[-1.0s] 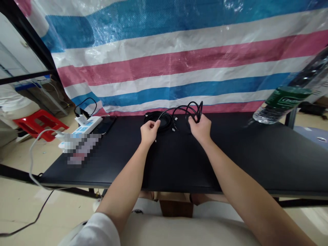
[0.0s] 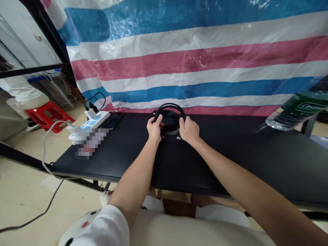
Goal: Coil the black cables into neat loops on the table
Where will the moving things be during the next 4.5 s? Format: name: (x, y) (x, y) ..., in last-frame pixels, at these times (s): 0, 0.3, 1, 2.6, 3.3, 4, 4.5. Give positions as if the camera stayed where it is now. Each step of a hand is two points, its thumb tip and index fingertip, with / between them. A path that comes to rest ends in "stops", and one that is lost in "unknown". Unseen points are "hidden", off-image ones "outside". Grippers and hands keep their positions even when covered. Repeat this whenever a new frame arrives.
black cable: (170, 115) (166, 111) (171, 119) (205, 118) (203, 116) (201, 114) (195, 113)
coiled black cable bundle: (168, 124) (168, 124) (170, 124) (205, 122) stops
left hand: (161, 113)/(156, 119) (160, 121)/(154, 114) (152, 122)/(149, 118) (161, 126)/(162, 126) (162, 126)/(164, 127) (183, 130)/(182, 121) unknown
right hand: (177, 118)/(180, 123) (174, 113)/(173, 117) (172, 132)/(175, 131) (210, 125)/(216, 125) unknown

